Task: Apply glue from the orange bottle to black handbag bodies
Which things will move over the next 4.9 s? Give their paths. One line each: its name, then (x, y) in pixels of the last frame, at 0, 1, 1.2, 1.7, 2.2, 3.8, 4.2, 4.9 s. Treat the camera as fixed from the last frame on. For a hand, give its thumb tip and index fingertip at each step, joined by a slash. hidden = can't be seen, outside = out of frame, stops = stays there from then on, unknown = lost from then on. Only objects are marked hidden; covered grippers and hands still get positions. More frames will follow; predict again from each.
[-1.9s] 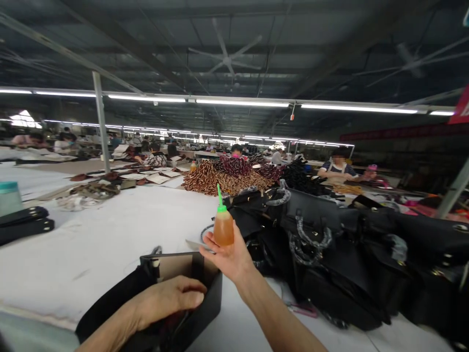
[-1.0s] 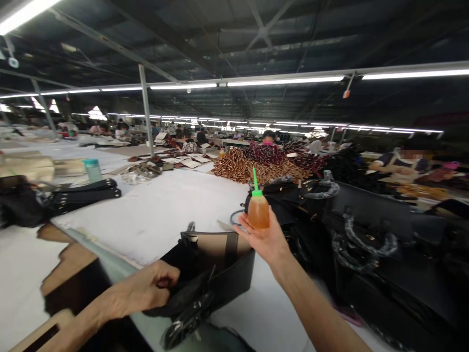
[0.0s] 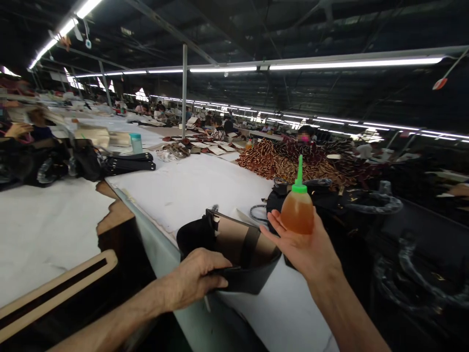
orange glue bottle with green nozzle: (298, 211) (271, 223) (272, 225) (269, 226) (275, 225) (267, 325) (258, 317) (253, 328)
black handbag body with tan lining: (231, 258) (224, 265) (224, 264) (223, 266) (221, 268) outside outside outside
left hand: (227, 284)/(233, 287) (221, 237)/(204, 227) (215, 236)/(204, 214) (226, 238)/(211, 219) (213, 226)/(217, 229) (175, 323)/(179, 318) (169, 330)/(174, 326) (168, 334)/(174, 328)
right hand: (305, 208)/(291, 209) (276, 214)/(261, 218) (276, 218)/(263, 220) (274, 218)/(261, 218) (279, 218)/(264, 219) (262, 336)/(277, 290) (258, 325)/(267, 284) (252, 340)/(260, 293)

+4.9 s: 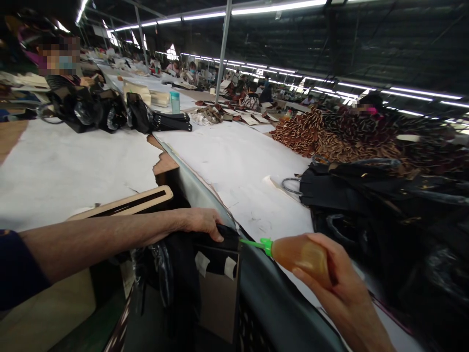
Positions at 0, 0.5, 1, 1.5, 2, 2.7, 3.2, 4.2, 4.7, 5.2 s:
orange glue bottle with green nozzle: (298, 256) (296, 270) (297, 264) (299, 263) (299, 273) (301, 306) (301, 336) (339, 264) (330, 242) (324, 239)
black handbag body with tan lining: (192, 288) (193, 289) (192, 288) (191, 291) (190, 296) (190, 308) (191, 311) (252, 204) (260, 206) (254, 225)
left hand: (221, 244)/(223, 243) (221, 245)/(224, 245) (222, 245)/(224, 246) (223, 246)/(225, 246) (224, 245)/(225, 246) (226, 246)/(227, 246) (227, 246)/(226, 247) (279, 173)/(275, 178) (278, 183)/(283, 187) (277, 201)/(279, 202)
right hand: (298, 262)/(306, 236) (299, 276)/(305, 249) (300, 269)/(306, 245) (301, 267)/(306, 243) (302, 277)/(303, 251) (302, 313)/(300, 278) (301, 348)/(297, 302) (344, 264)/(333, 249) (334, 240)/(333, 233) (324, 237)/(330, 229)

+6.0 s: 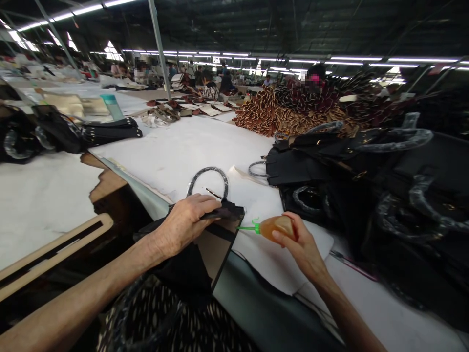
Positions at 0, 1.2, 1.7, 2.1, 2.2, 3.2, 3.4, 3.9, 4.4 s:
orange glue bottle with green nozzle: (276, 229) (275, 242) (275, 242) (272, 251) (271, 253) (268, 287) (270, 298) (279, 337) (277, 333)
black handbag body with tan lining: (199, 246) (200, 255) (198, 257) (195, 259) (195, 260) (201, 257) (201, 257) (201, 254) (200, 253)
left hand: (221, 214)/(224, 212) (211, 232)/(217, 222) (217, 227)/(223, 220) (215, 230)/(221, 221) (215, 230)/(221, 221) (218, 230)/(222, 220) (219, 227)/(222, 218) (218, 223)/(220, 212) (218, 223)/(222, 213)
right hand: (275, 229)/(282, 215) (275, 239)/(281, 227) (274, 241)/(280, 227) (270, 251)/(276, 235) (270, 253)/(276, 236) (264, 291)/(270, 264) (268, 303)/(275, 274) (283, 329)/(283, 319) (282, 327)/(277, 317)

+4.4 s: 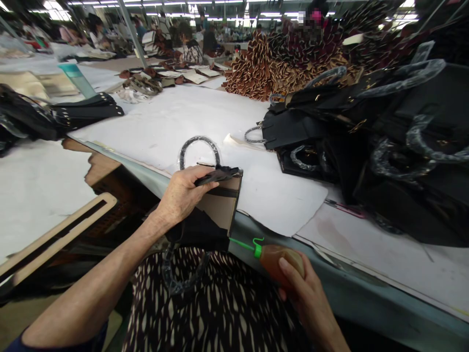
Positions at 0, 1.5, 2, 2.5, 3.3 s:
orange glue bottle with green nozzle: (280, 263) hidden hidden (417, 205) (336, 110)
black handbag body with tan lining: (205, 211) (202, 205) (189, 138) (251, 175) (246, 183)
left hand: (219, 183)/(221, 175) (207, 171)/(213, 163) (231, 121)/(234, 121) (275, 230)/(266, 227) (299, 193)/(284, 180)

